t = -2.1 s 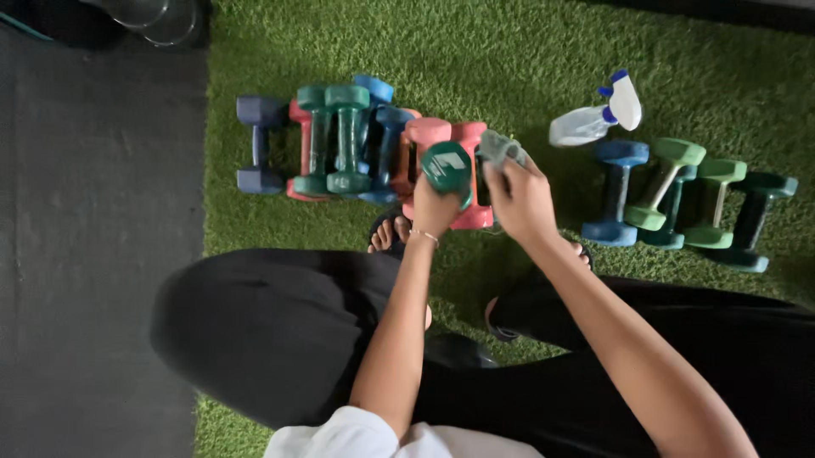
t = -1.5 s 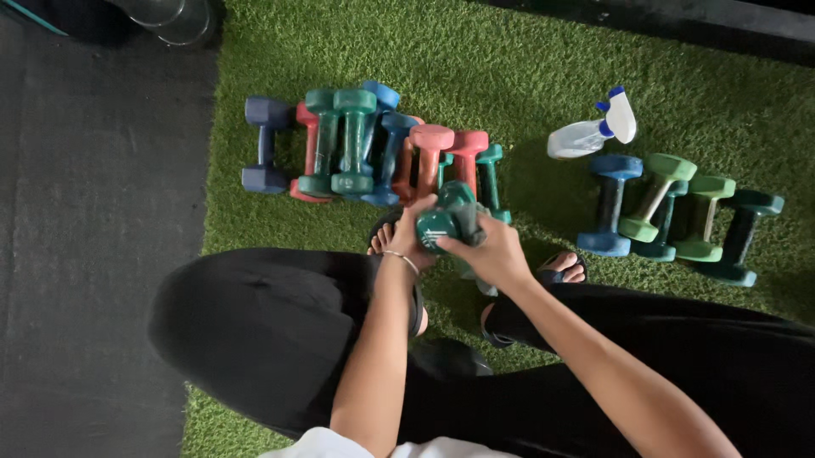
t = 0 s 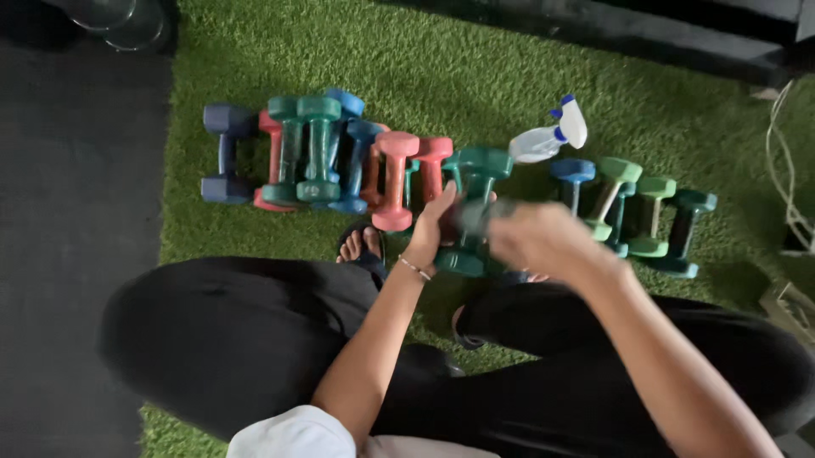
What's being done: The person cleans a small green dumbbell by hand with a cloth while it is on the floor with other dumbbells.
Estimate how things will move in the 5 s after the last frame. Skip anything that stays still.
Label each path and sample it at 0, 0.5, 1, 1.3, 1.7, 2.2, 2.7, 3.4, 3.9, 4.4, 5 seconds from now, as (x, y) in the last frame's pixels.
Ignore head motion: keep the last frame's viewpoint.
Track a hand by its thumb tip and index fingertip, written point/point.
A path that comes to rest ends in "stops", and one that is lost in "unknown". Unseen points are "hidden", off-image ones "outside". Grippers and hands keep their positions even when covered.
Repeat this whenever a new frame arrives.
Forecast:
dark green dumbbell: (472, 211) (468, 204) (473, 220) (473, 214) (471, 218) (427, 183) (431, 194) (437, 198) (429, 200) (424, 197) (433, 177)
grey-green cleaning cloth: (481, 218) (489, 211) (495, 195) (512, 182) (488, 214) (533, 163) (449, 195) (453, 170) (422, 182) (418, 191) (430, 200)
left hand: (471, 170)/(491, 183) (455, 187)/(460, 199) (474, 181)/(484, 210) (470, 185)/(484, 201) (482, 173)/(493, 200) (452, 172)/(441, 185) (447, 202)/(439, 182) (441, 184)/(446, 195) (445, 188)/(445, 195) (432, 180)/(436, 183) (448, 193)/(438, 193)
right hand: (495, 248)/(502, 241) (497, 241)/(517, 244) (500, 220)/(523, 237) (508, 226)/(536, 242) (495, 239)/(523, 254) (526, 186)/(552, 212) (453, 220)/(473, 229) (460, 198)/(460, 194) (428, 196)/(449, 199) (428, 198)/(444, 205) (446, 210)/(454, 206)

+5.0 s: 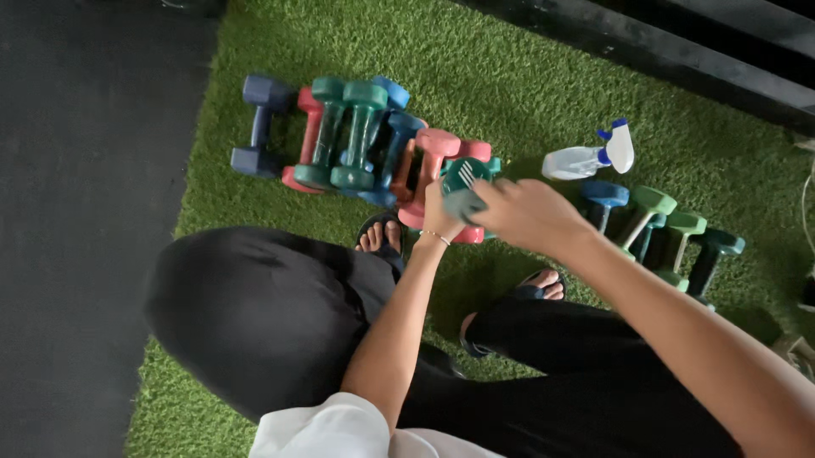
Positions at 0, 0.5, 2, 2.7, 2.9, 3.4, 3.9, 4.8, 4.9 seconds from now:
dark green dumbbell: (466, 179) (458, 185) (453, 185) (471, 196) (476, 189) (467, 192) (466, 189) (456, 181) (452, 185)
grey-green cleaning cloth: (465, 204) (488, 181) (457, 183) (483, 191) (479, 206) (508, 184) (508, 185) (493, 208) (486, 229)
left hand: (478, 198)/(469, 197) (468, 199)/(465, 199) (479, 204)/(479, 199) (478, 197)/(477, 195) (479, 198)/(478, 197) (473, 201)/(470, 201) (470, 202)/(469, 201) (463, 197)/(458, 195) (466, 206)/(452, 195)
right hand: (480, 216)/(488, 213) (490, 203)/(503, 212) (455, 196)/(479, 200) (490, 221)/(495, 215) (486, 226)/(496, 225) (497, 212)/(511, 214) (502, 220)/(513, 223) (492, 200)/(492, 225) (487, 212)/(487, 240)

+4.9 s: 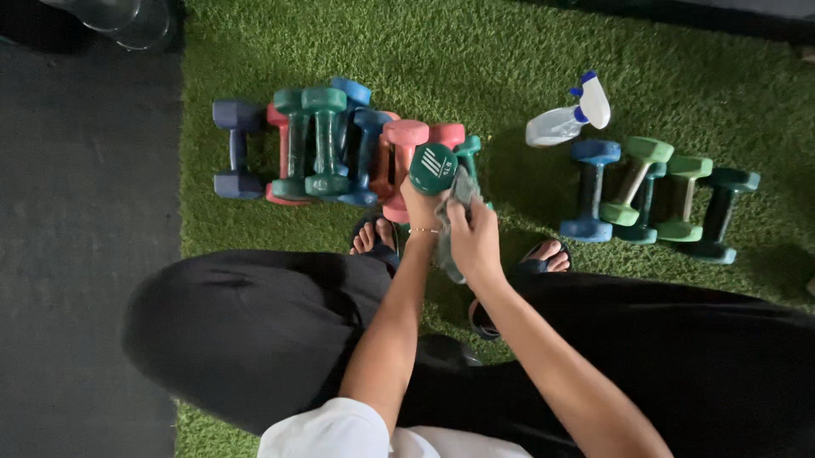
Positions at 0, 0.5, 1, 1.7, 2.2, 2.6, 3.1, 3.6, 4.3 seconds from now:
dark green dumbbell: (433, 170) (437, 169) (436, 169) (448, 184) (452, 174) (453, 183) (453, 189) (458, 180) (456, 180)
grey-green cleaning cloth: (458, 210) (463, 203) (459, 215) (464, 150) (457, 190) (461, 155) (457, 183) (459, 179) (487, 154)
left hand: (451, 188)/(434, 180) (442, 180)/(441, 187) (443, 176)/(443, 185) (454, 181)/(453, 182) (451, 179)/(453, 177) (459, 178)/(457, 179) (473, 195)/(465, 176) (464, 180)/(462, 173) (462, 191)/(454, 174)
right hand: (456, 193)/(460, 221) (463, 193)/(454, 201) (458, 196)/(453, 215) (461, 185)/(469, 183) (463, 211)/(472, 206) (475, 181)/(478, 179) (475, 194)/(478, 198) (473, 190)/(486, 191) (481, 175)/(502, 186)

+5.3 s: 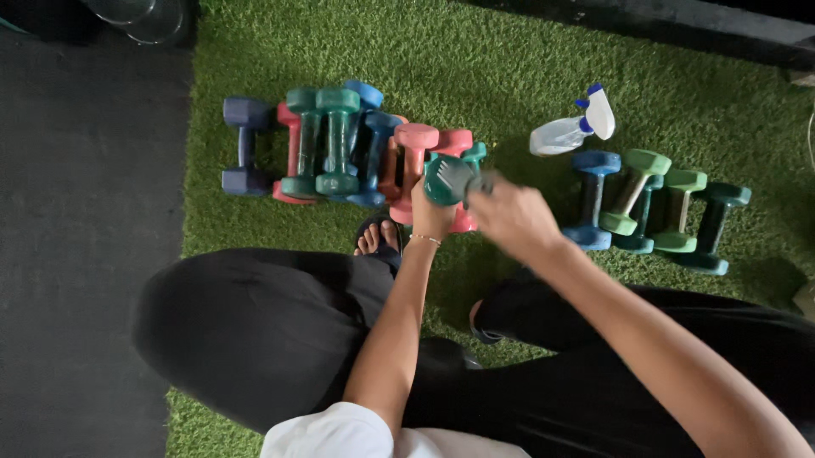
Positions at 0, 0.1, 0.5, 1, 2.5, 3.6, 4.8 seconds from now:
dark green dumbbell: (443, 182) (445, 178) (441, 180) (440, 178) (457, 197) stops
grey-green cleaning cloth: (465, 179) (452, 201) (466, 184) (464, 184) (477, 193) (500, 171) (476, 190)
left hand: (454, 193)/(449, 189) (451, 190)/(448, 187) (449, 193)/(447, 192) (453, 193)/(447, 191) (472, 207)/(475, 195) (469, 213)/(476, 193) (474, 204)/(475, 186)
right hand: (467, 205)/(471, 198) (465, 216)/(465, 212) (467, 209)/(472, 205) (467, 203)/(470, 202) (486, 211)/(488, 211) (499, 184)/(518, 200) (487, 206)/(499, 207)

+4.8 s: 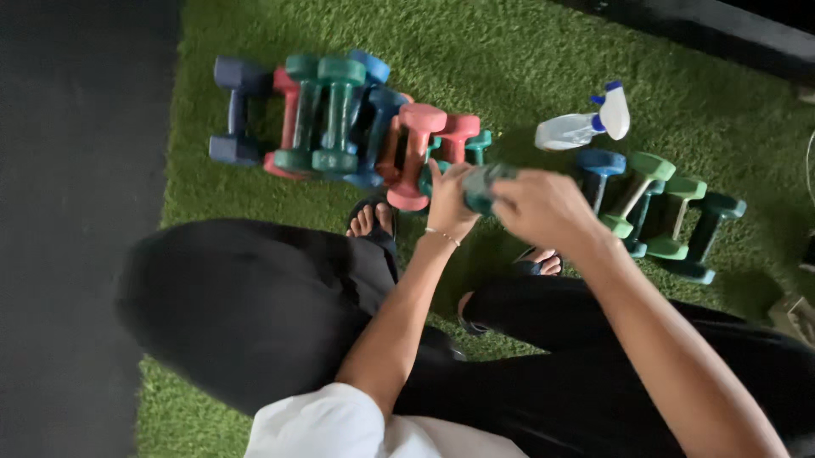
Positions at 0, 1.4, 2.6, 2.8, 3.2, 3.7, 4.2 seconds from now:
dark green dumbbell: (466, 187) (469, 165) (460, 163) (469, 171) (471, 181) stops
grey-green cleaning cloth: (488, 182) (478, 195) (495, 193) (503, 191) (508, 179) (503, 170) (481, 138)
left hand: (480, 195)/(484, 177) (476, 179)/(472, 174) (467, 179)/(464, 162) (480, 178)/(475, 164) (476, 175)/(478, 171) (477, 181)/(472, 174) (481, 187)/(475, 181)
right hand: (498, 200)/(509, 202) (499, 216)/(505, 211) (485, 192)/(485, 206) (500, 189)/(504, 202) (502, 188)/(509, 203) (500, 182)/(495, 191) (490, 158)/(494, 179)

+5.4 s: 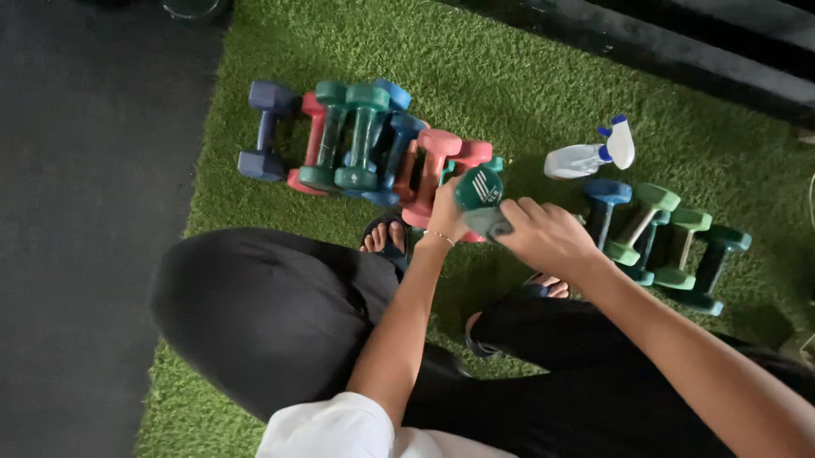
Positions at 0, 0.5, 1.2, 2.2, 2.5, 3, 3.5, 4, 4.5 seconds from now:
dark green dumbbell: (478, 190) (472, 198) (474, 206) (456, 187) (459, 189) (467, 194) (470, 200) (479, 209) (479, 206)
grey-green cleaning cloth: (486, 221) (492, 194) (488, 223) (497, 187) (488, 191) (481, 204) (503, 179) (492, 192) (480, 211)
left hand: (483, 195)/(480, 193) (482, 204)/(477, 197) (489, 211)/(481, 205) (475, 193)/(471, 191) (476, 198)/(473, 193) (479, 206)/(477, 197) (480, 215)/(476, 203) (494, 211)/(485, 208) (486, 221)/(482, 204)
right hand: (500, 231)/(511, 231) (495, 219)/(501, 223) (504, 241)/(501, 239) (499, 214)/(498, 217) (493, 222)/(497, 220) (490, 228)/(493, 224) (499, 207)/(502, 207) (499, 213)/(497, 213) (490, 230)/(489, 223)

